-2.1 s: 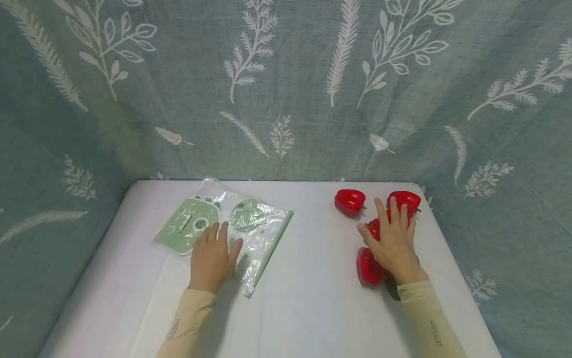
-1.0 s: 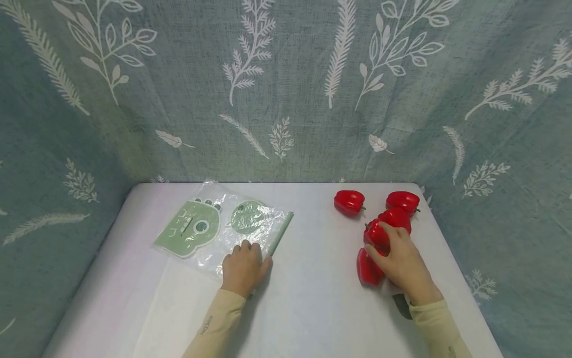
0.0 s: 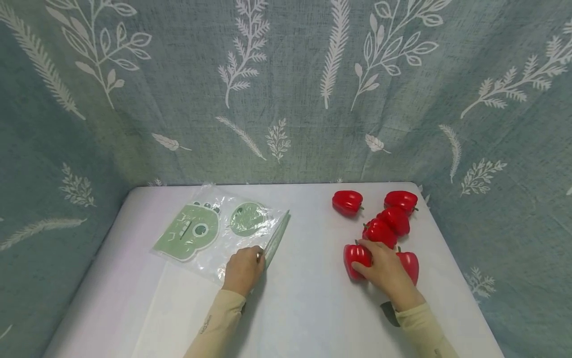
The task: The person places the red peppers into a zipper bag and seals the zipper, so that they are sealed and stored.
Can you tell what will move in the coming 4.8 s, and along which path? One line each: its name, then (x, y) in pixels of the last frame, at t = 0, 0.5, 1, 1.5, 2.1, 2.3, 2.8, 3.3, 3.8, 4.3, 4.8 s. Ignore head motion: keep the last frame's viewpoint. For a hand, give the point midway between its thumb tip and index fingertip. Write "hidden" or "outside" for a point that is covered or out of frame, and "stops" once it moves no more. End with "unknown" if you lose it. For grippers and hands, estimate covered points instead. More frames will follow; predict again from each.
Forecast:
red bell pepper: (357, 262) (346, 257) (330, 256) (317, 254) (282, 235) (275, 234) (276, 237) (278, 240) (278, 243) (277, 245) (274, 246)
left hand: (256, 253) (255, 251) (256, 249) (257, 249) (259, 248) (259, 248) (258, 244) (256, 240) (256, 236) stops
right hand: (349, 255) (336, 251) (325, 248) (313, 245) (283, 230) (277, 227) (277, 230) (279, 231) (278, 233) (276, 234) (273, 235)

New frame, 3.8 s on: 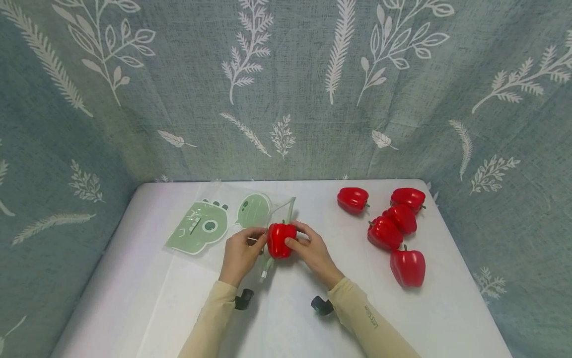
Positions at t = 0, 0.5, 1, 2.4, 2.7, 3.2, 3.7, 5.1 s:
red bell pepper: (282, 241) (280, 242) (278, 243) (265, 246) (261, 247) (257, 249) stops
right hand: (282, 230) (280, 231) (276, 232) (267, 239) (265, 241) (260, 242) (275, 240) (366, 238)

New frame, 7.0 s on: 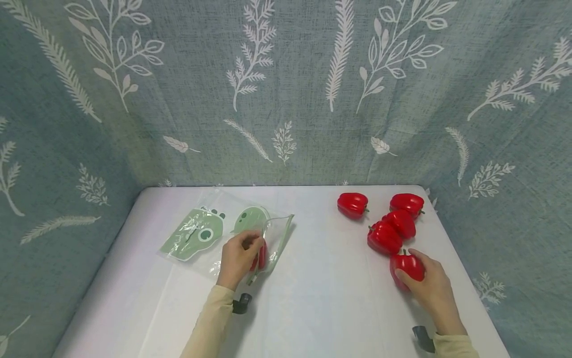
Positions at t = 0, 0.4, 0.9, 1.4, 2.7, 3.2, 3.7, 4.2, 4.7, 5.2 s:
red bell pepper: (408, 271) (411, 269) (417, 255) (398, 233) (325, 235) (301, 242) (286, 245) (279, 246) (276, 248) (269, 250)
right hand: (397, 262) (404, 258) (411, 244) (396, 226) (324, 227) (303, 235) (289, 236) (281, 240) (278, 240) (271, 242)

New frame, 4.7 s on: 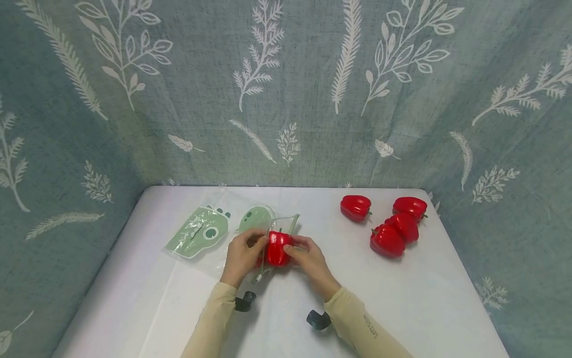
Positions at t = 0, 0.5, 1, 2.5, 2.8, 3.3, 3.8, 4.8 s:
red bell pepper: (280, 249) (273, 251) (268, 251) (248, 250) stops
right hand: (282, 241) (275, 243) (270, 245) (261, 248) (266, 243) (284, 235) (306, 231) (362, 225)

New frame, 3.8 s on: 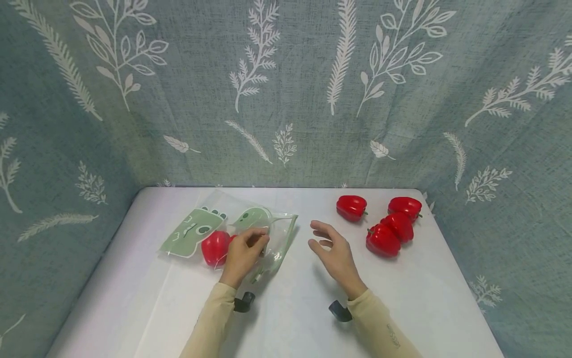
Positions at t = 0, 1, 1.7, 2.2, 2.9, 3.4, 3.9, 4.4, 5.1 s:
red bell pepper: (383, 241) (383, 241) (383, 241) (383, 239) (382, 241) (376, 243) (365, 245) (345, 246) (320, 247)
right hand: (302, 231) (357, 225) (377, 228) (376, 234) (374, 239) (368, 241) (357, 243) (338, 243) (318, 239)

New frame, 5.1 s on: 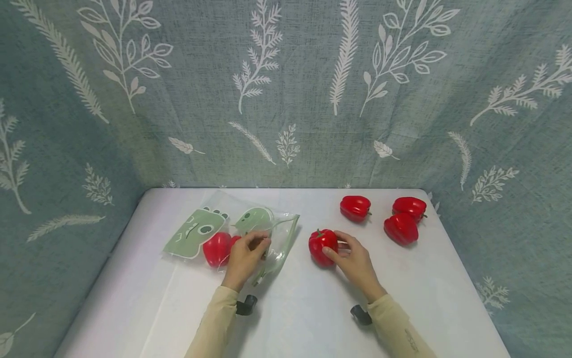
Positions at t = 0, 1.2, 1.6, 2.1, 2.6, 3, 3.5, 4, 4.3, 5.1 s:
red bell pepper: (324, 248) (292, 257) (285, 252) (278, 255) (275, 256) (270, 255) (265, 255) hidden hidden hidden
right hand: (321, 240) (292, 247) (285, 242) (278, 245) (275, 247) (272, 250) (266, 249) (264, 252) (264, 253) (288, 241)

